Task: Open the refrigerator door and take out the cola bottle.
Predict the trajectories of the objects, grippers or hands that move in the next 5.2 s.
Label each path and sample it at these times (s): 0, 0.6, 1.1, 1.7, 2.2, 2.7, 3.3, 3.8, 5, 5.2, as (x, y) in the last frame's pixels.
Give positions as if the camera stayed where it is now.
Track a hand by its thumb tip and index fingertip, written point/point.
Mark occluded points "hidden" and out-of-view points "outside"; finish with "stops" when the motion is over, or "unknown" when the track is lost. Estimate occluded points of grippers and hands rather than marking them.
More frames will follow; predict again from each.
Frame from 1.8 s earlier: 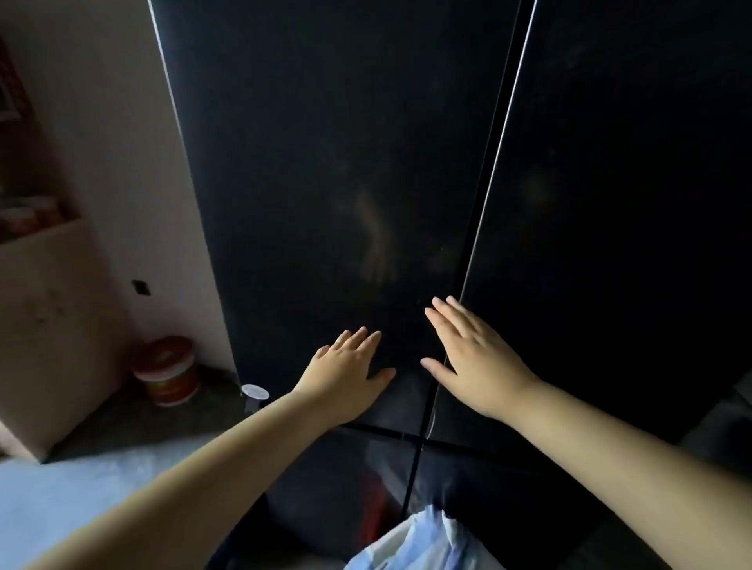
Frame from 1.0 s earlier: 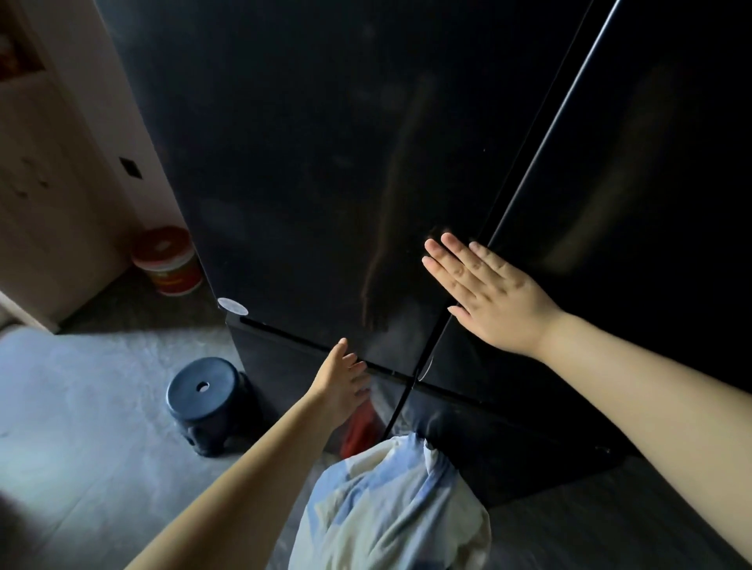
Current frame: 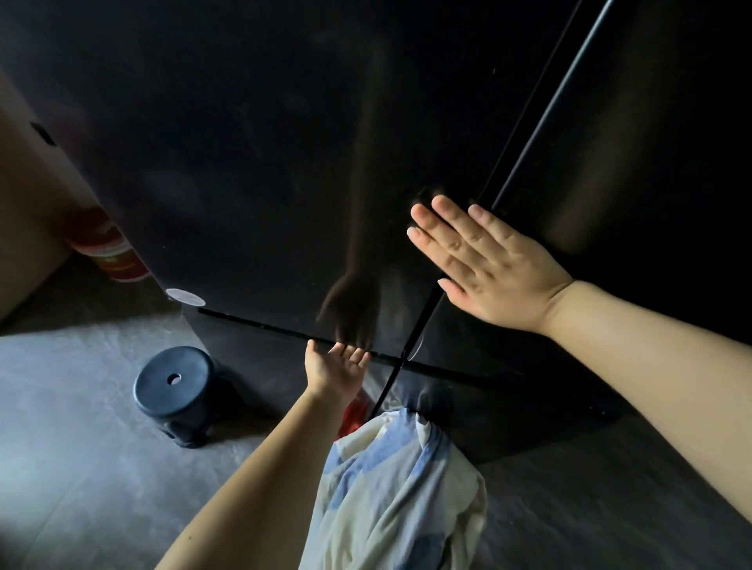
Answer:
black refrigerator door: (300, 165) (267, 203) (260, 156) (122, 26) hidden hidden hidden hidden hidden hidden
left hand: (318, 336)/(348, 344) (304, 361)/(339, 365) (297, 356)/(340, 366) (288, 261)/(313, 257) (471, 158)/(525, 109) (444, 197)/(471, 161) (125, 525)/(207, 402) unknown
right hand: (435, 271)/(412, 220) (436, 290)/(406, 241) (437, 324)/(493, 250) (417, 324)/(468, 244) (414, 320)/(470, 234) (416, 369)/(445, 279) (350, 494)/(315, 427) outside/(139, 535) outside outside

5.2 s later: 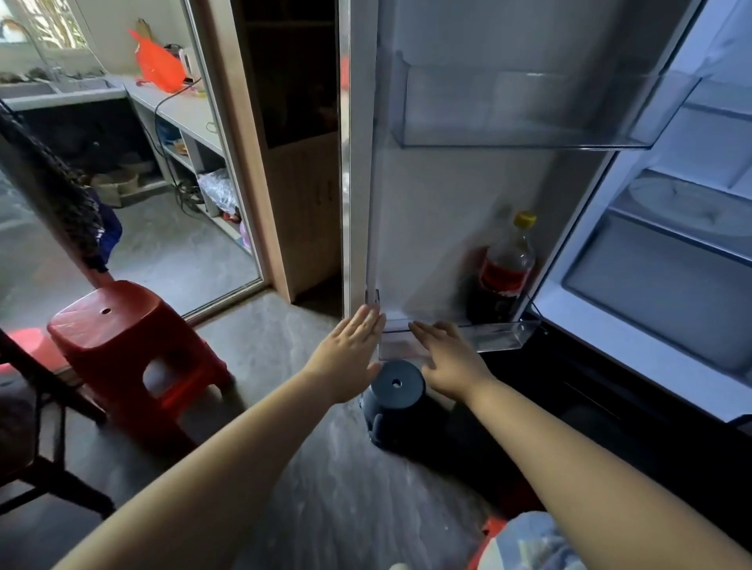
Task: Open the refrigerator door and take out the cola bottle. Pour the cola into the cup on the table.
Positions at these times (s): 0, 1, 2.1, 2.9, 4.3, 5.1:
black refrigerator door: (482, 170) (482, 174) (484, 180) (497, 174) hidden hidden
cola bottle with red label: (504, 273) (485, 291) (463, 289) (461, 288) (80, 452) outside
yellow bottle cap: (525, 220) hidden (492, 216) (495, 217) outside outside
left hand: (384, 355)/(384, 306) (407, 363)/(401, 311) (410, 366)/(401, 313) (505, 313)/(492, 261) (18, 569)/outside outside
right hand: (424, 359)/(410, 317) (483, 262)/(514, 209) (479, 273)/(501, 187) (510, 257)/(526, 181) outside outside

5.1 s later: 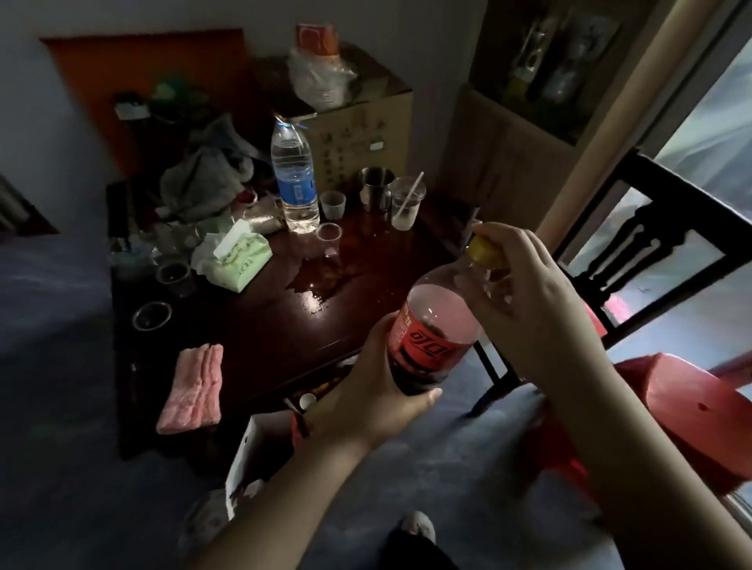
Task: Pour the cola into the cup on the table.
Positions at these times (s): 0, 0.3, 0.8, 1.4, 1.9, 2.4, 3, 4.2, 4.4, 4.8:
cola bottle with red label: (435, 326) (445, 282) (353, 231) (332, 200) (340, 190) (325, 209) (316, 206) (312, 211) (312, 212) (319, 215)
yellow bottle cap: (484, 250) (478, 211) (375, 171) (358, 146) (362, 135) (347, 147) hidden hidden (337, 153) (340, 148)
left hand: (438, 392)/(413, 317) (448, 341)/(420, 275) (365, 286)/(336, 236) (336, 247)/(316, 207) (347, 241)/(324, 194) (327, 246)/(304, 202) (316, 244)/(298, 198) (311, 248)/(291, 199) (313, 251)/(293, 197) (314, 250)/(296, 205)
right hand: (458, 274)/(473, 227) (462, 235)/(466, 193) (368, 187)/(364, 157) (339, 145)/(351, 145) (349, 137)/(359, 136) (333, 126)/(349, 143) (321, 132)/(343, 141) (317, 138)/(341, 142) (321, 143)/(338, 147) (327, 146)/(359, 152)

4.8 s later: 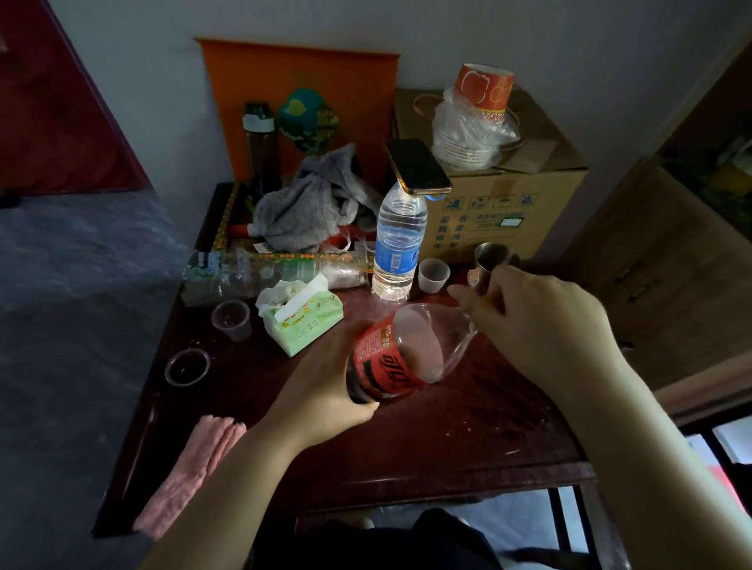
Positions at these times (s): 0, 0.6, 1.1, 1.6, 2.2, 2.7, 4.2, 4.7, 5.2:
cola bottle with red label: (407, 350) (408, 350) (403, 351) (401, 354) (404, 355) (404, 356) (374, 338) stops
yellow bottle cap: (472, 304) (483, 300) (475, 305) (472, 313) (478, 314) (482, 317) (512, 314) (509, 323) (508, 324)
left hand: (383, 397)/(379, 327) (391, 409)/(389, 330) (386, 410)/(382, 332) (382, 411)/(379, 332) (386, 411)/(384, 333) (384, 409)/(385, 336) (360, 386)/(346, 329) (355, 381)/(342, 322) (351, 380)/(339, 319)
right hand: (452, 287)/(498, 297) (467, 316)/(469, 275) (480, 313)/(469, 282) (466, 306)/(472, 294) (470, 311)/(481, 303) (470, 320)/(462, 300) (511, 322)/(504, 307) (508, 329)/(501, 316) (506, 330)/(500, 317)

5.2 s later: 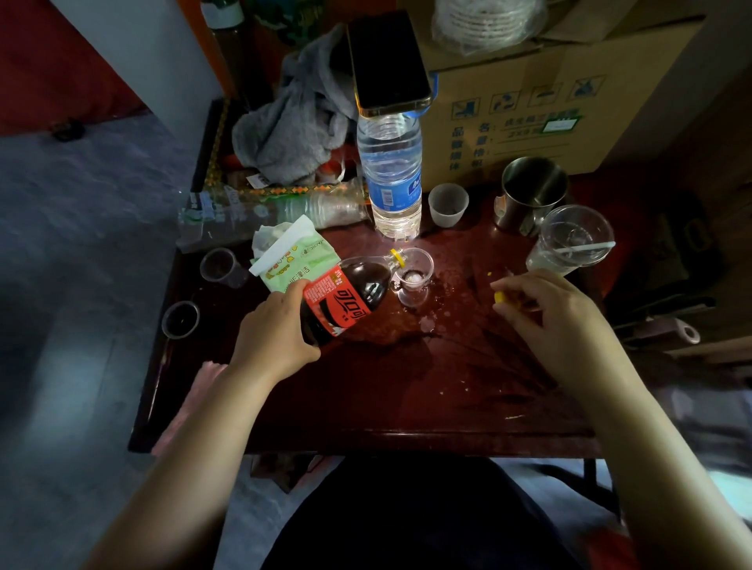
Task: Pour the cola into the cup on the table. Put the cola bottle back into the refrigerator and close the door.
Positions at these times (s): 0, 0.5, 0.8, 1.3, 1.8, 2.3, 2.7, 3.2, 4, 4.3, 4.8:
cola bottle with red label: (342, 299) (343, 299) (344, 298) (347, 301) (344, 302) (346, 304) (348, 295) (340, 332) (169, 522) outside outside
yellow bottle cap: (499, 297) (502, 301) (503, 300) (506, 302) (507, 305) (507, 305) (507, 306) (435, 264) (113, 513) outside outside
left hand: (319, 347)/(307, 280) (320, 348)/(309, 281) (320, 348)/(310, 280) (322, 351)/(312, 285) (321, 351)/(312, 288) (323, 352)/(315, 290) (340, 354)/(316, 287) (347, 387)/(308, 326) outside/(111, 535) outside outside
right hand: (495, 306)/(491, 286) (497, 308)/(494, 288) (498, 308)/(494, 291) (501, 310)/(498, 290) (501, 312)/(499, 294) (502, 313)/(500, 295) (503, 315)/(498, 295) (434, 275)/(426, 254) (124, 517)/(77, 514) outside outside

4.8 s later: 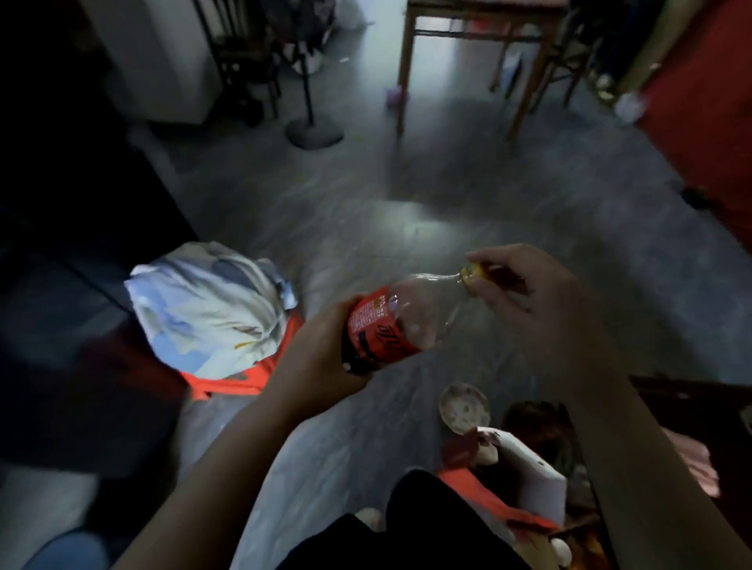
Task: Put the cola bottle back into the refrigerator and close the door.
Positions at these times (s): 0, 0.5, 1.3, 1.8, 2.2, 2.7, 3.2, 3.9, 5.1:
cola bottle with red label: (397, 321) (351, 261) (63, 265) outside outside outside outside outside outside
yellow bottle cap: (475, 275) (400, 189) (26, 151) outside outside outside outside hidden hidden
left hand: (374, 373)/(370, 295) (346, 309)/(315, 248) (117, 302)/(8, 273) outside outside outside outside outside outside
right hand: (468, 279)/(463, 258) (396, 194)/(388, 183) (30, 159)/outside outside outside outside outside outside outside

